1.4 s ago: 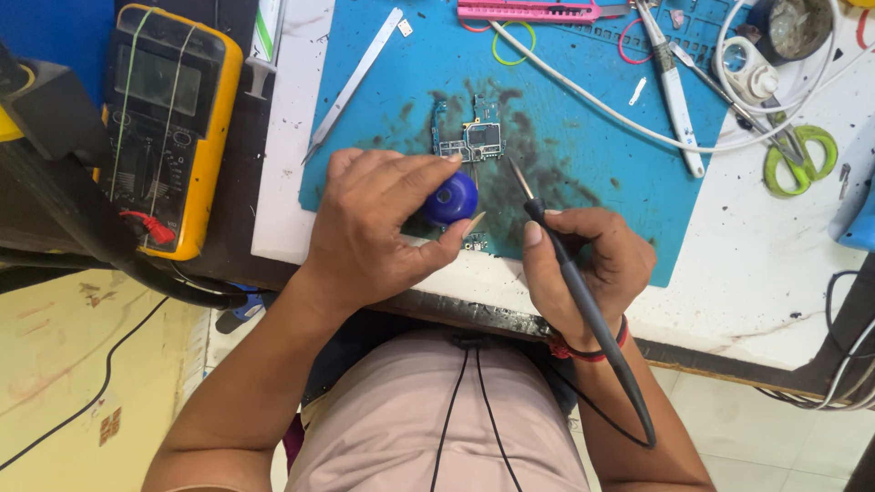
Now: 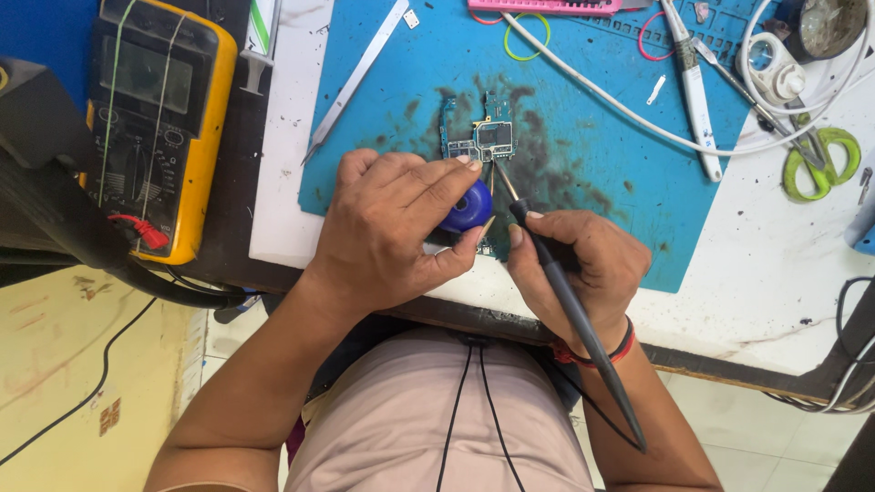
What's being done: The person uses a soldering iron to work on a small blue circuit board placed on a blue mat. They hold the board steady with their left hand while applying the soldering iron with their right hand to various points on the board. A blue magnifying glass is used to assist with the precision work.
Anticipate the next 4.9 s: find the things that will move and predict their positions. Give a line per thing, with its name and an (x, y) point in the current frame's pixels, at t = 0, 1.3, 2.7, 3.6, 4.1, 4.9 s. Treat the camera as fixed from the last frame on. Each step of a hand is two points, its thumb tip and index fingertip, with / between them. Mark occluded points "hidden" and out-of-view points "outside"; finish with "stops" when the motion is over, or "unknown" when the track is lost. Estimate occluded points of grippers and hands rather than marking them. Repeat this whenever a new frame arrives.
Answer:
left hand: (480, 230)/(475, 165) (488, 247)/(473, 161) stops

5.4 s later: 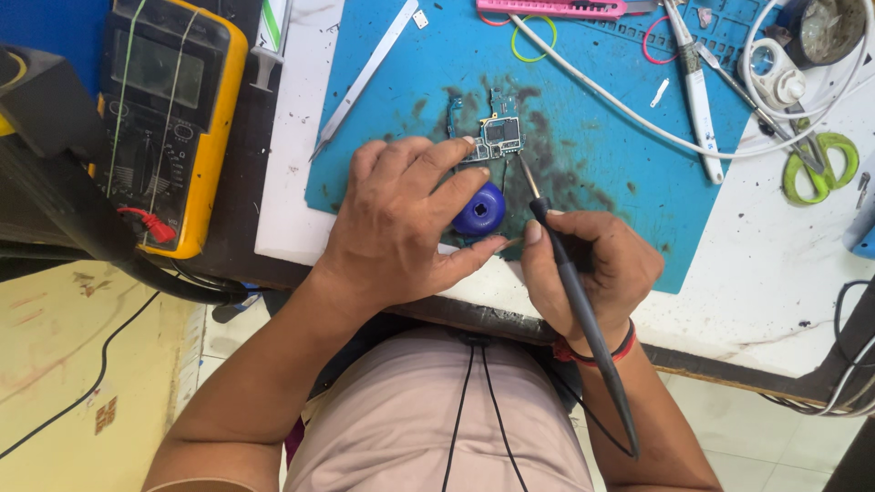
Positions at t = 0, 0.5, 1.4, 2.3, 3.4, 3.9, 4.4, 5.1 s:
black soldering iron: (574, 290) (568, 280) (603, 295) (566, 227) (576, 309) (568, 309) stops
small blue circuit board: (488, 137) (488, 141) (572, 134) (512, 174) stops
round blue plastic spool: (480, 209) (430, 171) (374, 125) (440, 192) (460, 209) (461, 212) (467, 224) (466, 227)
left hand: (496, 244)/(478, 172) (455, 212)/(420, 141) (355, 146)/(383, 94) (467, 212)/(445, 157) (473, 237)/(486, 201) (475, 240)/(486, 202) (491, 240)/(490, 181) (489, 242)/(488, 184)
right hand: (537, 221)/(557, 218) (510, 227)/(542, 197) (588, 231)/(609, 221) (559, 185)/(564, 161) (539, 261)/(557, 252) (529, 263)/(547, 253) stops

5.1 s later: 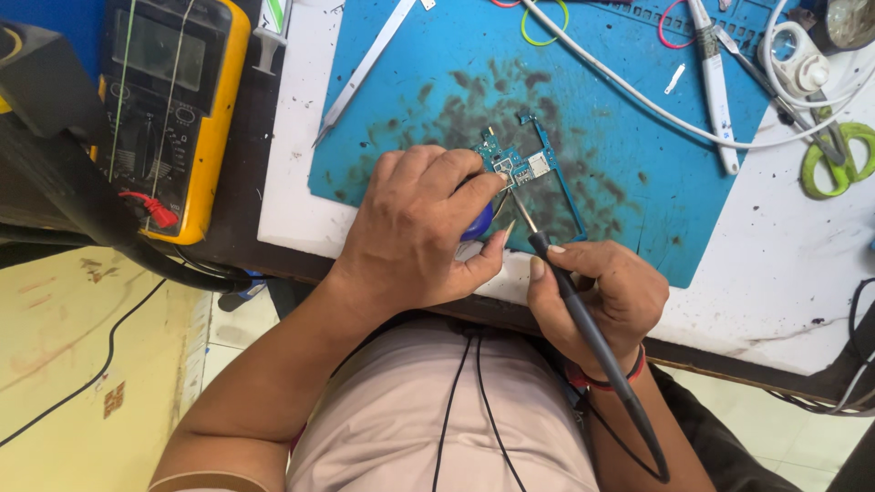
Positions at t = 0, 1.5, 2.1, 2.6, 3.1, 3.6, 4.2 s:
left hand: (499, 237)/(500, 177) (492, 232)/(489, 199) (497, 234)/(496, 186) stops

